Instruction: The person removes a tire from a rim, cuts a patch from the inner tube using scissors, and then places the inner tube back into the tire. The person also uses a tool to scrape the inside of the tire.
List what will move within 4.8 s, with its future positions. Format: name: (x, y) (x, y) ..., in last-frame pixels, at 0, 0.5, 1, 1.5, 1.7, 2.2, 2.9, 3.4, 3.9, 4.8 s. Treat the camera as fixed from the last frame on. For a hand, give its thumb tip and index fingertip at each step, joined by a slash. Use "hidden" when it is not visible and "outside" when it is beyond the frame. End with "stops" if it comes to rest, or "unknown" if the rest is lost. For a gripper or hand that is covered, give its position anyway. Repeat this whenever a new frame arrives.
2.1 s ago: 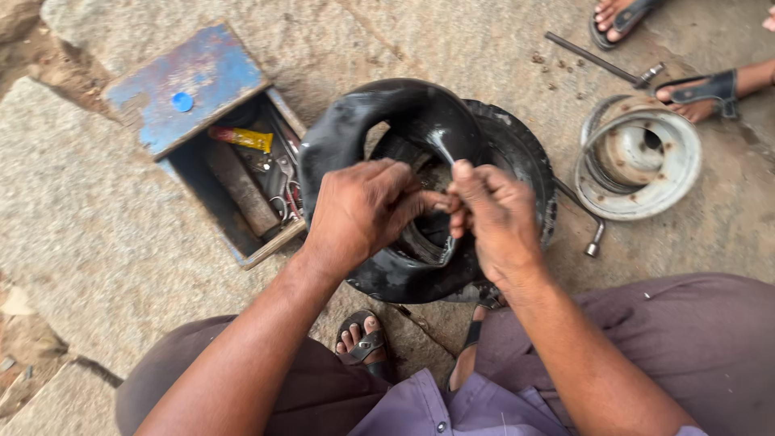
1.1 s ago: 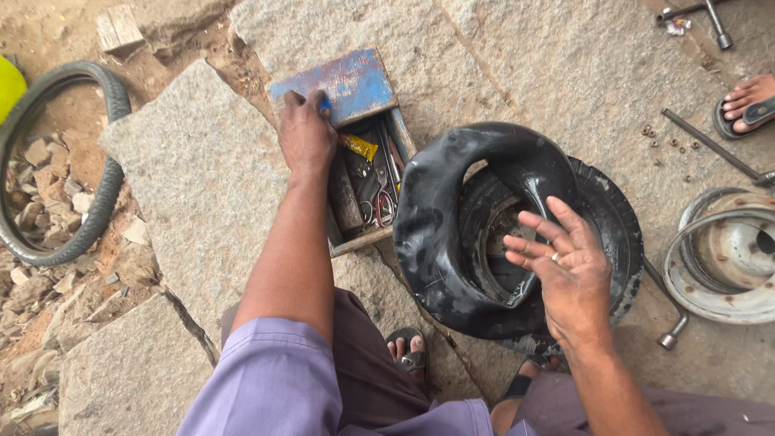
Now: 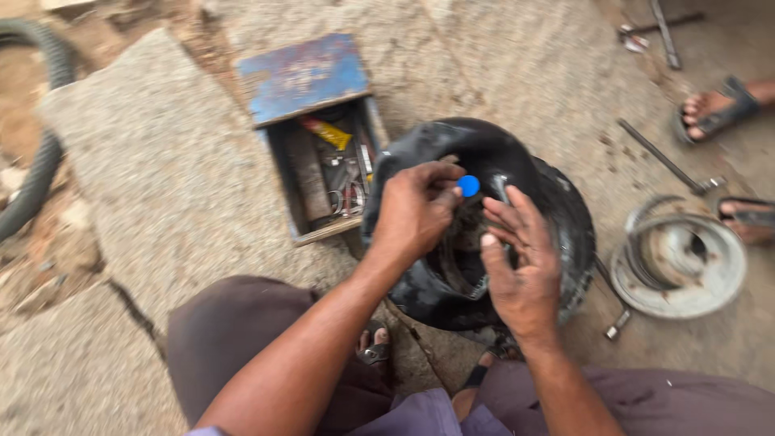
small round repair patch: (467, 187) (482, 193) (492, 203) (511, 199) (504, 195) (497, 191) (470, 169) (490, 205) (500, 211) (461, 165)
left hand: (458, 192)/(459, 173) (469, 201)/(474, 189) (468, 214)/(471, 203) (472, 207)/(473, 192) (463, 190)/(468, 191) (468, 188)/(470, 192) (454, 169)/(452, 168) (481, 203)/(479, 205) (489, 211)/(488, 210) (445, 162)/(441, 162)
right hand: (489, 239)/(517, 194) (484, 227)/(518, 178) (487, 211)/(502, 181) (495, 205)/(501, 195) (488, 213)/(497, 201) (487, 223)/(499, 214) (504, 220)/(525, 184) (497, 214)/(520, 176) (503, 219)/(521, 186) (501, 209)/(513, 187)

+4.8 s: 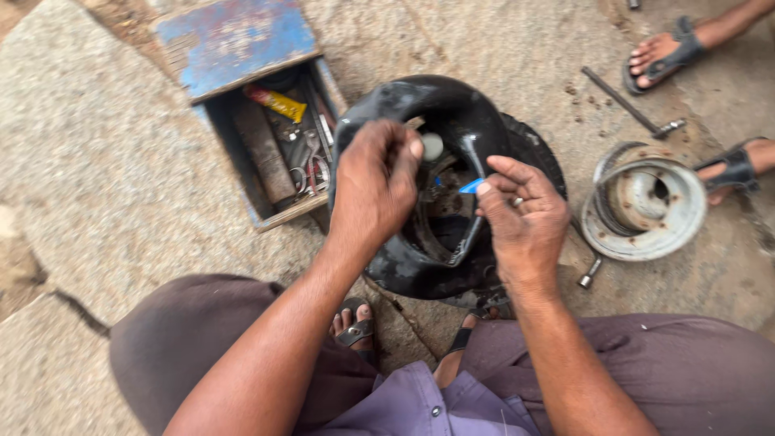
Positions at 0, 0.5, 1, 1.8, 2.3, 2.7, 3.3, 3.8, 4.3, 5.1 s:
small round repair patch: (430, 147) (415, 125) (436, 174) (456, 164) (468, 158) (454, 171) (428, 189) (425, 192) hidden hidden
black rubber inner tube: (423, 185) (423, 185) (423, 185) (423, 185) (434, 181) (440, 178) (447, 179) (451, 178) (436, 178) (500, 183)
blue patch backing film: (472, 187) (462, 161) (451, 135) (451, 135) (451, 135) (451, 135) (451, 135) (451, 135) hidden hidden
left hand: (414, 140)/(410, 141) (402, 127)/(399, 128) (421, 167)/(421, 173) (366, 115)/(361, 111) (382, 147)/(378, 166) (386, 137)/(405, 160) (403, 140)/(423, 168) (414, 144)/(426, 177) (419, 176)/(402, 154) (520, 180)/(518, 133)
right hand: (478, 185)/(489, 160) (459, 200)/(480, 152) (447, 195)/(457, 183) (483, 169)/(493, 162) (476, 169)/(479, 162) (464, 179)/(464, 173) (440, 190)/(439, 187) (431, 192)/(439, 187) (447, 169)/(452, 166) (563, 184)/(543, 197)

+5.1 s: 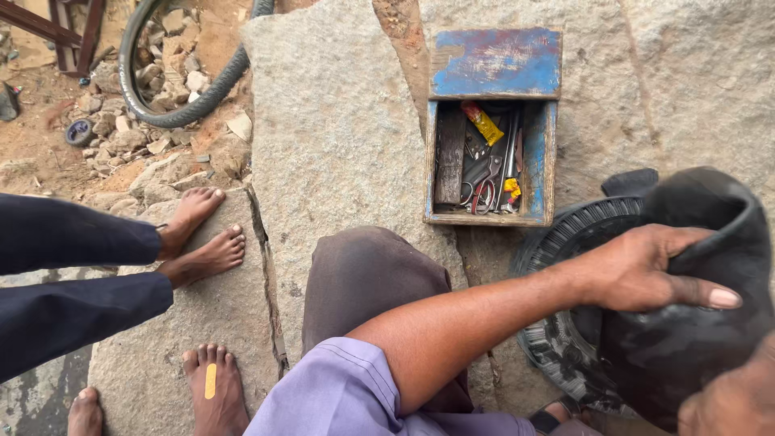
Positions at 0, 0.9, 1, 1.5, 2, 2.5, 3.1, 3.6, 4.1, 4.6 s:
black rubber inner tube: (688, 291) (694, 293) (694, 293) (694, 293) (694, 293) (694, 293) (694, 293) (694, 293) (646, 279) (637, 279)
large steel scissors: (482, 184) hidden hidden hidden hidden (644, 213) (657, 295) (652, 299) (612, 303) (574, 306)
blue wooden toolbox: (493, 127) (493, 127) (493, 127) (493, 127) (493, 127) (493, 127) (472, 118) (470, 116) (454, 134) (454, 134)
left hand: (722, 300)/(730, 254) (517, 187)/(492, 189) (510, 192)/(481, 186) (498, 189)/(467, 175) (510, 127)/(497, 119) (631, 223)/(654, 192) (485, 210)/(480, 209) (508, 207)/(500, 189) (556, 256)/(589, 233) (529, 261)/(554, 236)
right hand: (757, 328)/(715, 328) (601, 276)/(625, 263) (593, 281)/(616, 268) (586, 293)/(608, 272) (581, 292)/(604, 272) (596, 296)/(680, 243) (667, 268)/(640, 262) (662, 263)/(638, 263) (611, 268)/(595, 274) (567, 270)/(561, 282)

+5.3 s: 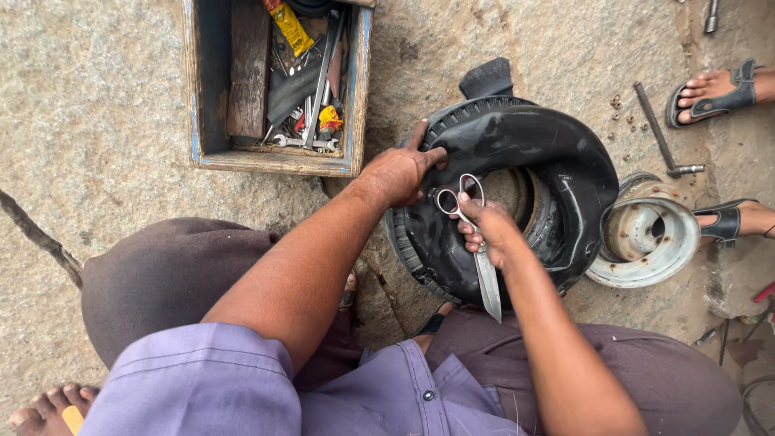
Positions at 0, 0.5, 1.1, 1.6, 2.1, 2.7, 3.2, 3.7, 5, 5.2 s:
black rubber inner tube: (515, 203) (507, 203) (500, 212) (499, 204) (504, 205) (499, 206) (499, 202) (508, 202) (557, 208) (561, 209)
large steel scissors: (475, 236) (456, 226) (454, 236) (461, 240) (465, 249) (456, 254) (449, 236) (460, 229) (486, 233) (472, 239)
left hand: (410, 200)/(441, 164) (404, 198)/(437, 168) (410, 200)/(436, 168) (403, 213)/(441, 164) (405, 214)/(448, 154) (408, 215)/(441, 169) (413, 213)/(443, 158) (414, 219)/(442, 165) (432, 208)/(456, 163) (426, 201)/(461, 153)
right hand: (452, 199)/(449, 219) (449, 201)/(454, 221) (442, 201)/(442, 219) (452, 210)/(454, 223) (443, 212)/(441, 232) (446, 221)/(442, 236) (444, 219)/(448, 209) (441, 223)/(443, 214) (461, 218)/(466, 195) (456, 227)/(451, 204)

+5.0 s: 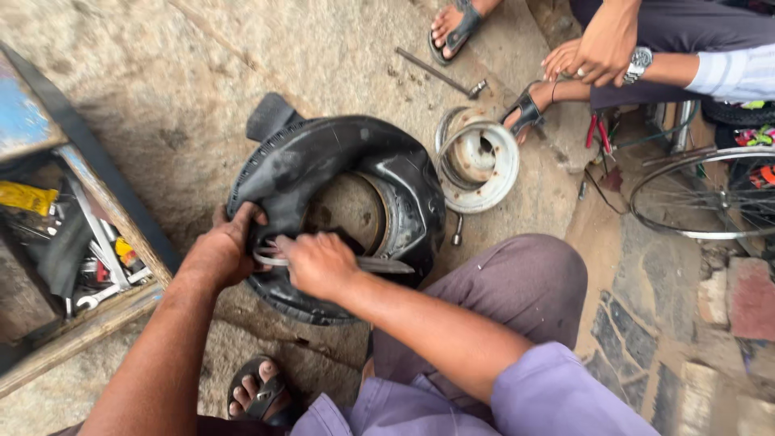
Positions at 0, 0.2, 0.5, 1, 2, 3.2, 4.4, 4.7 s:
black rubber inner tube: (337, 216) (343, 211) (336, 209) (326, 216) (328, 219) (324, 219) stops
large steel scissors: (325, 259) (319, 272) (326, 260) (325, 271) (312, 272) (313, 276) (313, 276) (298, 281)
left hand: (268, 273)/(259, 221) (256, 272)/(254, 212) (252, 277)/(241, 224) (255, 282)/(241, 231) (252, 286)/(242, 225) (253, 289)/(238, 218) (242, 292)/(238, 227) (246, 290)/(240, 226)
right hand: (294, 264)/(283, 243) (297, 274)/(280, 257) (289, 271)/(275, 252) (290, 242)/(297, 253) (260, 238)/(269, 241) (267, 251)/(280, 260) (268, 252)/(282, 262) (277, 278)/(281, 272)

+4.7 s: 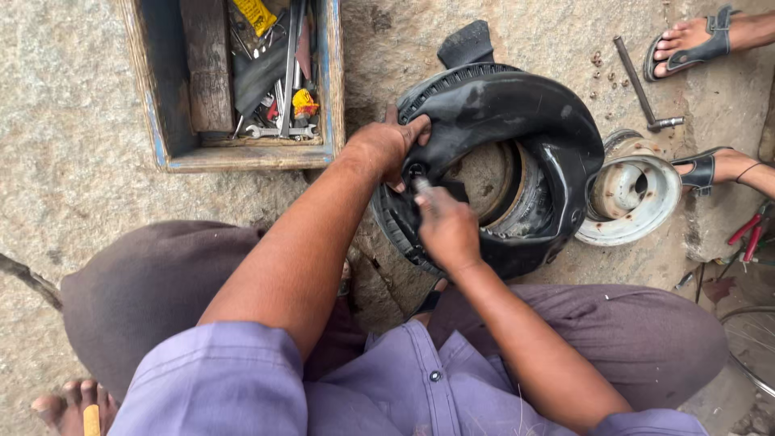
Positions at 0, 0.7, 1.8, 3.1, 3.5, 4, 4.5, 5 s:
black rubber inner tube: (500, 173) (499, 174) (540, 189) (528, 178) (528, 168) (511, 159) (530, 169) (528, 177)
large steel scissors: (438, 216) (445, 203) (475, 181) (456, 222) (460, 199) (466, 195) (468, 190) (442, 201)
left hand: (394, 195)/(423, 137) (395, 193)/(423, 137) (421, 198)/(454, 133) (419, 181)/(450, 123) (416, 180)/(449, 116) (413, 175)/(447, 106) (423, 161)/(460, 113) (422, 191)/(452, 138)
right hand: (426, 202)/(428, 198) (438, 196)/(435, 176) (458, 170)/(456, 180) (453, 169)/(452, 180) (451, 150)/(461, 164) (446, 151)/(457, 167) (448, 159)/(451, 170) (435, 198)/(439, 173)

